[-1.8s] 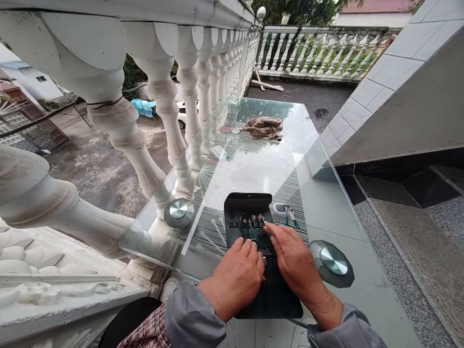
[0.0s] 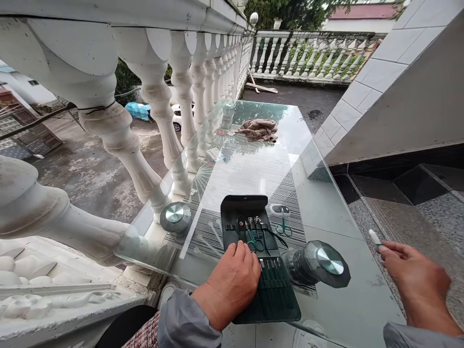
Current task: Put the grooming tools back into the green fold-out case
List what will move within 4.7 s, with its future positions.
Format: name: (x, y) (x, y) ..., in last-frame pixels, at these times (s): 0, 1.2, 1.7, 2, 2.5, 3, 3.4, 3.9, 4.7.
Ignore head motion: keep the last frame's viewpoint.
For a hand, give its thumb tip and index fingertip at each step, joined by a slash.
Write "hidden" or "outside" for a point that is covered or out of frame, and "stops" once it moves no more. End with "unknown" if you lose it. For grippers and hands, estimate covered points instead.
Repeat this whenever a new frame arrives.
nail clipper: hidden (232, 241) (233, 240) (234, 238) (233, 236) (233, 231) (232, 228) (233, 232) (233, 232)
left hand: (254, 273)/(256, 255) (228, 268)/(228, 265) (227, 269)/(225, 266) (227, 269)/(226, 265) (229, 268)/(229, 258) (230, 269)/(230, 257) (231, 268)/(229, 259) (231, 270)/(229, 258) (229, 267)/(226, 264)

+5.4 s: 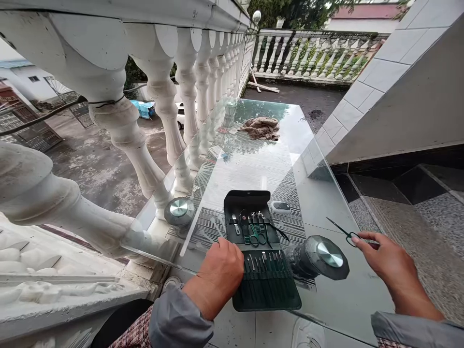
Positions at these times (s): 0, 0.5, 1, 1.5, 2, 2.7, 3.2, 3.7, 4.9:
small green scissors: (347, 234) (341, 227) (334, 219) hidden hidden hidden hidden hidden (233, 239)
left hand: (234, 257)/(231, 252) (233, 257)/(231, 254) (227, 258)/(231, 260) (228, 252)/(230, 246) (230, 251)/(233, 237) (232, 250)/(234, 235) (227, 250)/(228, 236) (225, 251)/(227, 243) (222, 253)/(224, 248)

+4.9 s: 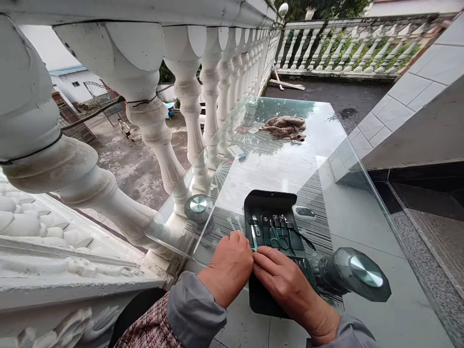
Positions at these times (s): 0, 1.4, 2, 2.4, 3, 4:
left hand: (242, 252)/(244, 247) (250, 250)/(247, 248) (247, 242)/(249, 243) (252, 243)/(251, 244) (249, 245)/(249, 245) (250, 248)/(251, 247)
right hand: (258, 264)/(249, 265) (281, 243)/(277, 233) (282, 250)/(277, 243) stops

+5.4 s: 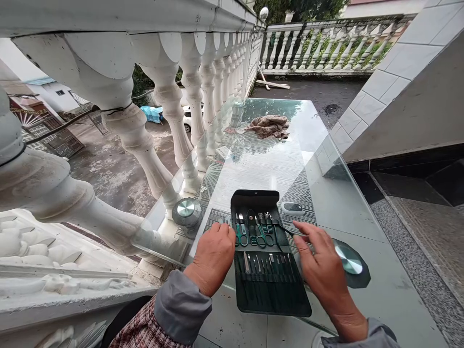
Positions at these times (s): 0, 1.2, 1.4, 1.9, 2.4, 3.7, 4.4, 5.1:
green fold-out case: (265, 251) (265, 248) (264, 248) (268, 251) (267, 253) (267, 265) (263, 258) (263, 259)
left hand: (223, 239)/(228, 241) (238, 247)/(241, 249) (237, 249)/(241, 253) (231, 264)/(233, 272) (262, 310)/(264, 322) (277, 340)/(263, 339) (267, 324)/(260, 311) (275, 332)/(264, 323)
right hand: (297, 236)/(292, 224) (292, 234)/(282, 232) (302, 239)/(294, 231) (306, 270)/(298, 262) (310, 300)/(299, 291) (309, 333)/(296, 320) (296, 330)/(284, 318) (289, 326)/(278, 316)

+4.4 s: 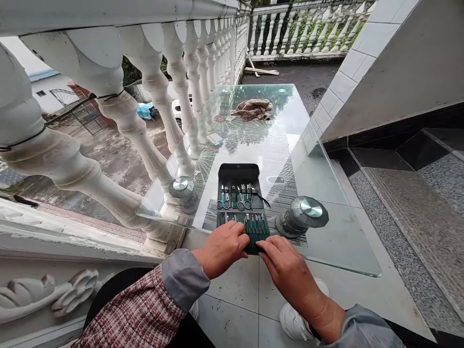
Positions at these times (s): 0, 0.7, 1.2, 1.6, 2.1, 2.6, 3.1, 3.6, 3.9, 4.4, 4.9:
slim green manicure tool: hidden hidden (245, 241) (251, 255) (294, 231) (288, 225) stops
left hand: (247, 255)/(240, 245) (249, 254)/(243, 252) (254, 276)/(250, 264) (257, 307)/(257, 294) (247, 251)/(242, 255) (243, 246)/(240, 251) (243, 252)/(235, 248) (247, 253)/(238, 243) (248, 252)/(238, 244) (243, 256)/(241, 242) (240, 253)/(245, 234)
right hand: (264, 251)/(257, 247) (259, 247)/(252, 244) (260, 252)/(255, 255) (253, 263)/(263, 284) (298, 227)/(309, 244) (276, 248)/(274, 252) (261, 250)/(253, 241) (251, 250)/(244, 238) (254, 259)/(241, 247) (249, 261)/(238, 247) (248, 259)/(238, 252)

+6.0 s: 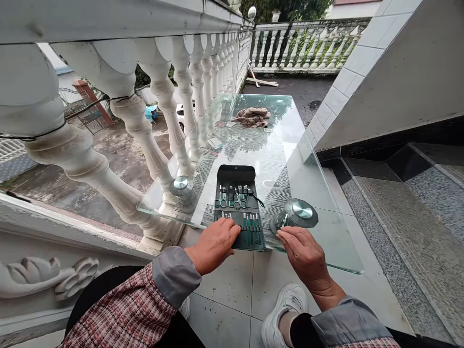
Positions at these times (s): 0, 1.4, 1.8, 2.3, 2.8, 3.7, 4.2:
slim green manicure tool: (245, 223) (245, 221) (245, 223) (245, 233) (247, 246) (281, 239) (301, 235)
left hand: (231, 253)/(236, 236) (238, 250)/(237, 236) stops
right hand: (282, 237)/(276, 232) (249, 244)/(247, 233) (246, 242)/(243, 234) (250, 253)/(244, 249) (258, 263)/(251, 255) (293, 230)/(284, 223) (251, 244)/(247, 236)

